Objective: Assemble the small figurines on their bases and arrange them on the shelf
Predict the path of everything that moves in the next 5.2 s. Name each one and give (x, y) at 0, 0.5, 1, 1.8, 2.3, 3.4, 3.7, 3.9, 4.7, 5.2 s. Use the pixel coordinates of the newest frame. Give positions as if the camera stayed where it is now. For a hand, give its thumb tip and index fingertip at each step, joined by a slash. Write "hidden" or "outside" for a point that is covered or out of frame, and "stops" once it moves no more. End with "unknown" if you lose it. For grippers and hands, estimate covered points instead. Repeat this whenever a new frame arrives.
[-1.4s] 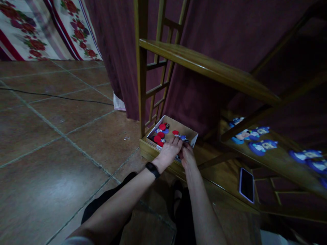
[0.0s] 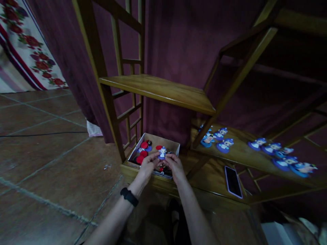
small white and purple figurine on a purple base: (162, 154) (162, 152) (161, 154) (163, 154) (165, 155) (160, 156) (162, 158) (161, 160) (157, 161) (157, 161)
left hand: (162, 159)/(162, 154) (160, 159)/(160, 153) (159, 160)/(159, 152) (162, 159)/(159, 151) (164, 163)/(163, 150) (161, 163)/(161, 156) (160, 162)/(161, 159) (161, 160)/(162, 160) (155, 157)/(153, 159) (155, 157)/(154, 159)

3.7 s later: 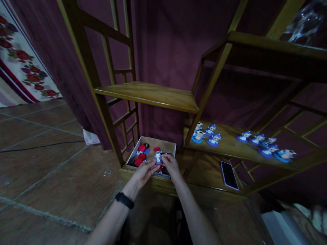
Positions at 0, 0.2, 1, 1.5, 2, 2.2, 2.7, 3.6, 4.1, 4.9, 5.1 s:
left hand: (157, 162)/(158, 160) (158, 160)/(158, 160) (152, 157)/(150, 159) (152, 158)/(151, 160) (153, 158)/(151, 160) (152, 157)/(150, 159) (154, 158)/(152, 157) (157, 166)/(158, 156) (157, 168)/(161, 155) (157, 169)/(159, 158) (158, 168)/(158, 161)
right hand: (162, 156)/(160, 157) (161, 156)/(161, 158) (159, 158)/(158, 160) (158, 158)/(158, 161) (159, 158)/(158, 160) (159, 158)/(158, 160) (160, 156)/(158, 156) (157, 162)/(159, 158) stops

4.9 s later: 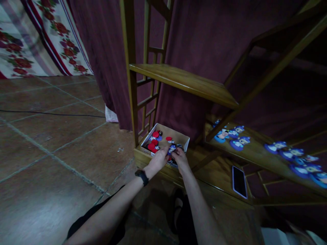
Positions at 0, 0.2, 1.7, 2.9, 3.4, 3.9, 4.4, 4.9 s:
left hand: (168, 157)/(173, 147) (170, 156)/(171, 149) (172, 153)/(168, 146) (171, 152)/(169, 144) (171, 148)/(170, 143) stops

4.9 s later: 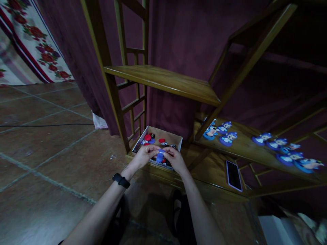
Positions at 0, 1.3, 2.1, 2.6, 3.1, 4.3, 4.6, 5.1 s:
small white and purple figurine on a purple base: (160, 157) (161, 150) (160, 149) (160, 151) (159, 153) (161, 151) stops
right hand: (164, 154)/(162, 152) (163, 154)/(163, 150) (163, 151)/(164, 149) (163, 151)/(163, 145) (163, 151)/(160, 148) (164, 152)/(165, 149) (165, 150)/(165, 148) (163, 150)/(161, 148)

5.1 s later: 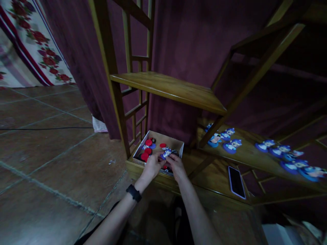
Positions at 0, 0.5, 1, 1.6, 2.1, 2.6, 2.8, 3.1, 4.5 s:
right hand: (165, 156)/(164, 154) (165, 158)/(163, 157) (166, 159)/(165, 159) (166, 162)/(166, 161) (168, 157)/(167, 156) (169, 157)/(168, 156) (169, 156)/(167, 155) stops

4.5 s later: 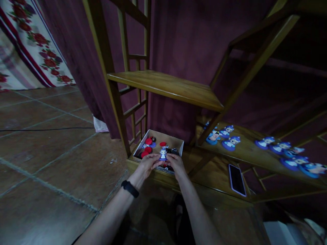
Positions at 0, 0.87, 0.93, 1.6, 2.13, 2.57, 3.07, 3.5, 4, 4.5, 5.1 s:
small white and purple figurine on a purple base: (163, 155) (163, 155) (163, 155) (164, 157) (164, 160) (163, 160) (164, 156) (165, 155) (169, 153) (170, 153) (169, 155)

